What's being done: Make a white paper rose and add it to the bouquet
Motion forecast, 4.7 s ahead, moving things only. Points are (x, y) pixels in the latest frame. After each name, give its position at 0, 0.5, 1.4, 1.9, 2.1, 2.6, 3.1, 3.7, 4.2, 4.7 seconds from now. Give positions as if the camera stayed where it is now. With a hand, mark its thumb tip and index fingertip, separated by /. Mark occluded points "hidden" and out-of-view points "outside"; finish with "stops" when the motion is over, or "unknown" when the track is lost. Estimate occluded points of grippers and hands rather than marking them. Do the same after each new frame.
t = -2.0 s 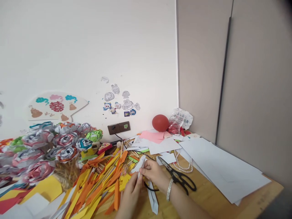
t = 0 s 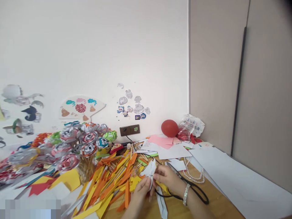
tied bundle of folded white paper petals: (150, 173) (148, 176) (149, 172) (149, 175) (149, 175) (149, 174) (148, 177) (148, 172) (144, 176) (148, 172)
left hand: (150, 180)/(153, 191) (147, 178)/(150, 188) (151, 178)/(153, 188) (151, 177)/(154, 191) (150, 177)/(153, 192) (151, 177)/(153, 184) (149, 176)/(150, 180) (150, 175)/(149, 180) (146, 173)/(147, 179) (145, 172)/(146, 171)
right hand: (151, 178)/(150, 178) (151, 176)/(152, 180) (148, 174)/(150, 178) (151, 175)/(151, 178) (152, 174)/(151, 177) (152, 172)/(153, 179) (149, 172)/(149, 174) (150, 173)/(146, 169) (149, 175)/(144, 174) (155, 169)/(152, 168)

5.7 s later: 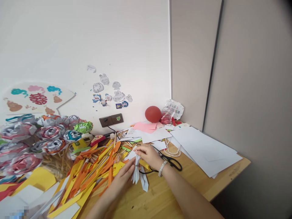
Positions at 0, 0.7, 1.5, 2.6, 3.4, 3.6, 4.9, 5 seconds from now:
tied bundle of folded white paper petals: (136, 167) (138, 164) (133, 166) (133, 166) (133, 164) (132, 164) (127, 161) (127, 161)
right hand: (136, 152)/(133, 152) (137, 152)/(137, 154) (134, 175)/(135, 159) (135, 167)/(134, 163) (134, 164)/(134, 164) (134, 163)/(133, 165) (130, 163)/(131, 166) (130, 163)/(131, 166)

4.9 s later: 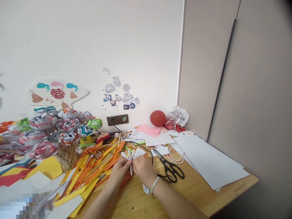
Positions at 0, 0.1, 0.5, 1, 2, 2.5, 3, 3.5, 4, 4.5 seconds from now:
right hand: (133, 163)/(134, 166) (134, 162)/(134, 166) (135, 163)/(134, 166) (133, 165)/(133, 169) (138, 160)/(141, 160) unknown

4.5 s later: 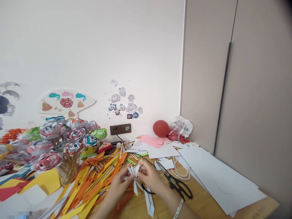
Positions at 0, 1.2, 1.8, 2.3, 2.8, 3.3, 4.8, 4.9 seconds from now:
tied bundle of folded white paper petals: (135, 176) (130, 172) (134, 172) (134, 171) (133, 174) (131, 173) (136, 172) (135, 172)
left hand: (136, 175)/(137, 172) (132, 169)/(132, 174) (136, 171)/(135, 175) (135, 172)/(135, 169) (133, 170)/(132, 169) (132, 171)/(129, 169) (131, 176)/(135, 175) (131, 176)/(135, 176)
right hand: (138, 175)/(136, 168) (137, 177)/(135, 180) (140, 171)/(139, 164) (140, 172)/(139, 164) (139, 169)/(139, 163) (136, 173)/(139, 179) (139, 174)/(136, 172) (139, 175)/(136, 174)

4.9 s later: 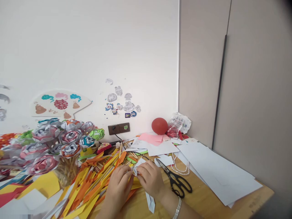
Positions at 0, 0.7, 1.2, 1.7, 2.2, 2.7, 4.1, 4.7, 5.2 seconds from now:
tied bundle of folded white paper petals: (135, 171) (135, 171) (136, 170) (135, 173) (139, 199) (139, 196) (135, 186) (136, 185) (137, 184)
left hand: (130, 175)/(134, 174) (134, 176)/(134, 179) (132, 175)/(135, 176) (132, 177)/(134, 177) (139, 188)/(136, 189) (138, 185)/(133, 187) (136, 177)/(134, 179) (135, 177)/(134, 181) (132, 180)/(134, 184)
right hand: (138, 173)/(135, 172) (136, 175)/(136, 174) (136, 174)/(137, 172) (138, 176)/(138, 173) (139, 192)/(142, 183) (141, 182)/(141, 182) (135, 181)/(139, 176) (139, 177)/(139, 179) (141, 179)/(137, 178)

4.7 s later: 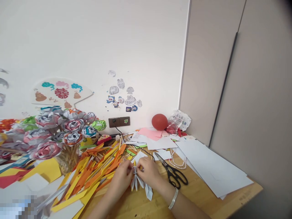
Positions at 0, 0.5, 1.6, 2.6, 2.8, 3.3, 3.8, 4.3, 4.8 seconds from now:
tied bundle of folded white paper petals: (135, 175) (136, 175) (132, 179) (131, 179) (130, 180) (131, 178) (130, 161) (137, 159) (136, 162)
left hand: (134, 168)/(134, 171) (131, 170)/(133, 174) (132, 165)/(130, 170) (132, 165)/(130, 171) (132, 165)/(130, 171) (131, 163)/(129, 169) (121, 156)/(122, 159) (132, 163)/(133, 161) (135, 165)/(134, 162)
right hand: (138, 168)/(138, 170) (139, 170)/(136, 169) (134, 174)/(130, 170) (138, 174)/(129, 177) (137, 174)/(129, 176) (134, 171)/(129, 174) (137, 158)/(139, 161) (141, 157)/(141, 155) (137, 163)/(137, 162)

